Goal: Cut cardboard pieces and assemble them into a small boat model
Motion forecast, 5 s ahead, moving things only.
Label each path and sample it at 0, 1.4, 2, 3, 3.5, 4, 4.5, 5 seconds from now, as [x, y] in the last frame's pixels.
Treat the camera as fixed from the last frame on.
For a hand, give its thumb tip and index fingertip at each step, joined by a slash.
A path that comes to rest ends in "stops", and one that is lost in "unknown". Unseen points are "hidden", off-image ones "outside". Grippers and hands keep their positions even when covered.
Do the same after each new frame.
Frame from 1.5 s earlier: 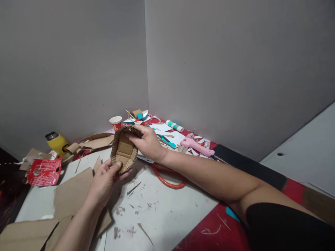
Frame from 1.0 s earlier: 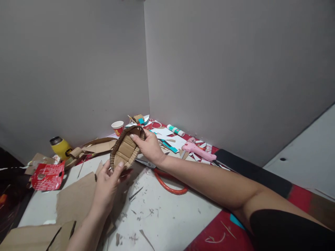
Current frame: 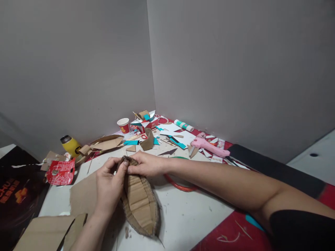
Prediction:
cardboard boat hull: [139, 201] [138, 188] [137, 182] [137, 178] [135, 174] [136, 181] [135, 183] [129, 150]
left hand: [127, 161]/[128, 163] [123, 158]/[126, 155] [124, 158]/[126, 153] [132, 163]/[129, 154] [130, 160]/[129, 157] [132, 162]/[133, 160] [132, 163]/[133, 160] [118, 154]/[120, 153]
right hand: [126, 171]/[131, 174] [127, 161]/[135, 165] [131, 158]/[133, 162] [133, 158]/[130, 161] [132, 154]/[131, 158] [131, 152]/[126, 155] [131, 152]/[125, 155] [139, 131]/[132, 130]

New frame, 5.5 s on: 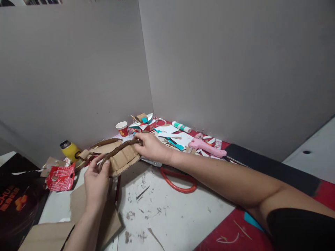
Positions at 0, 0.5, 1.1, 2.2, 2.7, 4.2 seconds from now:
cardboard boat hull: [122, 158] [141, 181] [139, 181] [136, 192] [136, 190] [133, 188]
left hand: [110, 159]/[107, 155] [126, 163]/[123, 157] [126, 164]/[127, 161] [125, 167]/[125, 166] [125, 165]/[125, 165] [120, 160]/[130, 162]
right hand: [136, 146]/[133, 146] [134, 162]/[134, 167] [134, 162]/[134, 165] [132, 169]/[129, 170] [131, 167]/[129, 169] [128, 158]/[126, 157]

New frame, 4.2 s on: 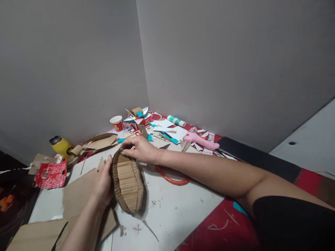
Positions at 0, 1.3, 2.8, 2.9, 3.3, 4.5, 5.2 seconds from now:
cardboard boat hull: [128, 183] [125, 191] [129, 180] [128, 180] [128, 181] hidden [151, 201]
left hand: [114, 155]/[124, 157] [115, 155]/[132, 165] [124, 159]/[124, 159] [123, 159]/[122, 157] [124, 160]/[123, 159] [107, 151]/[113, 150] [89, 178]/[84, 168]
right hand: [122, 153]/[120, 153] [121, 162]/[120, 161] [123, 157]/[118, 156] [123, 158]/[121, 158] [125, 163]/[126, 163] unknown

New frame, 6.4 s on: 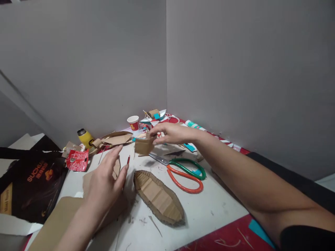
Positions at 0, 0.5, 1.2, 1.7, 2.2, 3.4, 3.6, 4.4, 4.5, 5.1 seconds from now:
folded cardboard cabin piece: [143, 145] [145, 158] [139, 188] [151, 189] [154, 189] [156, 192] [156, 194] [149, 196] [149, 198] [146, 200]
left hand: [125, 166]/[124, 148] [131, 172]/[131, 149] [136, 191]/[124, 168] [149, 193]/[138, 176] [153, 199]/[139, 177] [147, 202]/[141, 181] [148, 201]/[142, 181] [145, 204]/[132, 177] [146, 205]/[136, 181] [146, 208]/[138, 183]
right hand: [154, 143]/[150, 143] [144, 159]/[136, 150] [151, 185]/[126, 162] [159, 192]/[137, 166] [163, 191]/[141, 168] [164, 189]/[143, 180] [164, 191]/[143, 179] [159, 189]/[148, 184] [159, 189]/[148, 184] [159, 186]/[152, 183]

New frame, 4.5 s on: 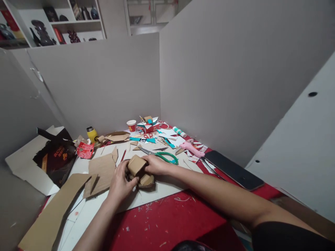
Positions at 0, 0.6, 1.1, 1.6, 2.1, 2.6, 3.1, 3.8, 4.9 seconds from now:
cardboard boat hull: [142, 176] [142, 179] [142, 184] [147, 182] [147, 180] [148, 179] [148, 179] [147, 177] [150, 180]
folded cardboard cabin piece: [137, 165] [136, 165] [135, 169] [139, 170] [139, 171] [141, 171] [142, 172] [145, 171] [151, 174]
left hand: [135, 176]/[130, 161] [135, 178]/[132, 163] [135, 182]/[133, 165] [138, 182]/[135, 166] [138, 179]/[134, 169] [139, 180]/[139, 176] [142, 186]/[143, 182] [141, 185]/[140, 179] [140, 190]/[141, 184]
right hand: [145, 169]/[138, 165] [145, 165]/[141, 163] [144, 172]/[141, 167] [150, 173]/[145, 168] [150, 172]/[147, 170] [152, 170]/[146, 169] [153, 168]/[148, 167] [152, 162]/[146, 164] [149, 172]/[150, 172]

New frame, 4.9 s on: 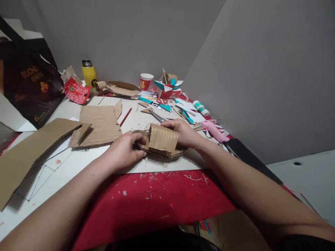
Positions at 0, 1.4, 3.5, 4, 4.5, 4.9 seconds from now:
cardboard boat hull: [157, 146] [159, 143] [169, 142] [165, 144] [161, 146] [155, 148]
folded cardboard cabin piece: [163, 140] [156, 135] [157, 127] [156, 132] [155, 138] [152, 142]
left hand: [145, 154]/[146, 148] [157, 142]/[151, 143] unknown
right hand: [160, 137]/[160, 138] [168, 134]/[157, 132] [164, 133]/[163, 131] unknown

